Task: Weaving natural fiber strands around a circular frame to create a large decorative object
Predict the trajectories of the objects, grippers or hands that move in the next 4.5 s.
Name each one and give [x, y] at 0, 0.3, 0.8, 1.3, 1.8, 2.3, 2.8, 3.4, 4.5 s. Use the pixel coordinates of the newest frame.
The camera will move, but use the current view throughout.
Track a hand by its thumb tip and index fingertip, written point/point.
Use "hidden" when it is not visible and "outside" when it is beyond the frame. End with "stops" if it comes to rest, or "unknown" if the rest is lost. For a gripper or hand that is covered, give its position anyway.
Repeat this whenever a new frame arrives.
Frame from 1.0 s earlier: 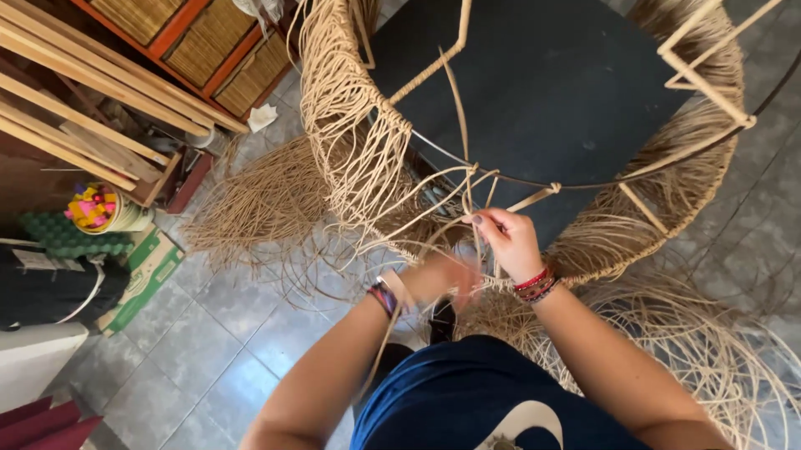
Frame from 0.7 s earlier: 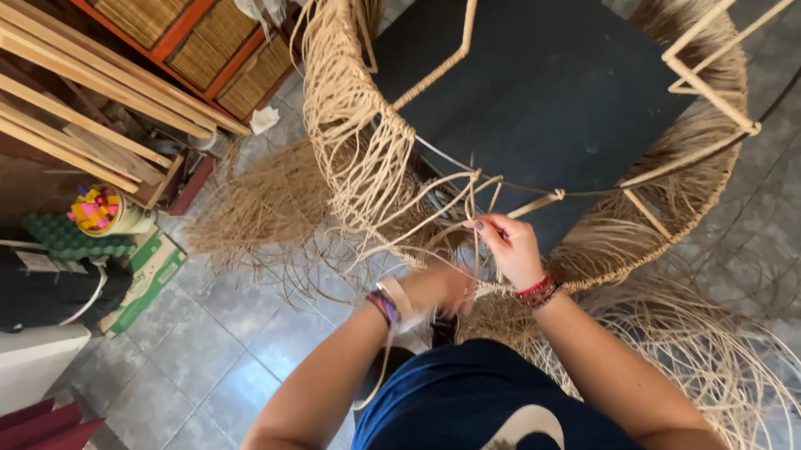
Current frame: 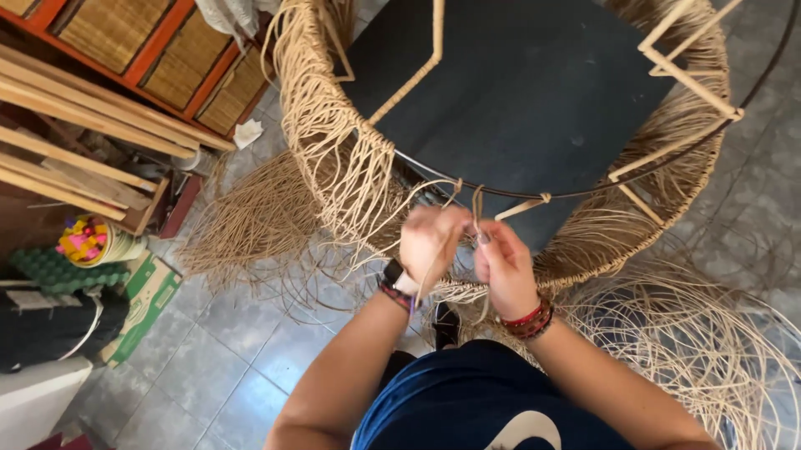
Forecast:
long tan fiber strand: [477, 215] [483, 196] [480, 192] [471, 214] [462, 222] [342, 212] hidden hidden hidden
looped tan fiber strand: [419, 190] [419, 190] [419, 190] [419, 190] [419, 190] [327, 183] hidden hidden hidden
left hand: [471, 220]/[472, 218] [475, 161]/[479, 161] [474, 130]/[467, 135] [441, 206]/[460, 214] [446, 267]/[461, 269] [313, 289]/[291, 266] [375, 316]/[372, 312] outside [589, 432]/[590, 438]
right hand: [483, 234]/[473, 231] [492, 233]/[479, 229] [492, 249]/[475, 256] [473, 279]/[457, 278] [477, 201]/[477, 188] [399, 162]/[406, 157] [455, 296]/[471, 260] outside [607, 423]/[626, 422]

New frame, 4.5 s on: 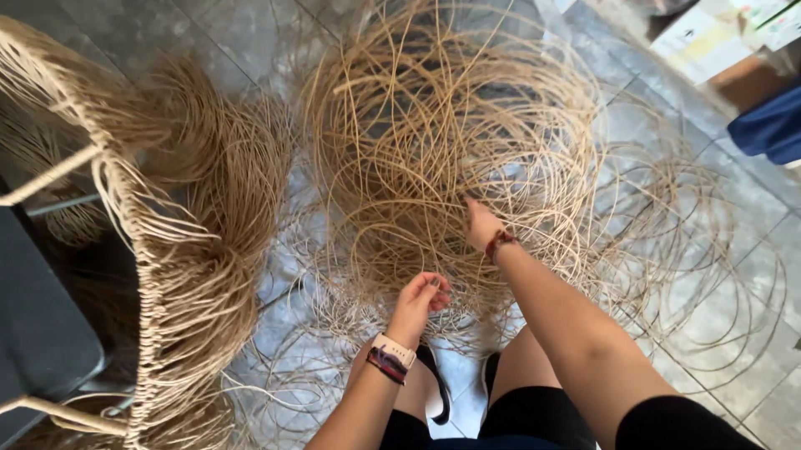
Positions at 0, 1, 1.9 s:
long tan fiber strand: [467, 198] outside outside
left hand: [435, 283]/[444, 283] outside outside
right hand: [464, 226]/[467, 203] outside outside

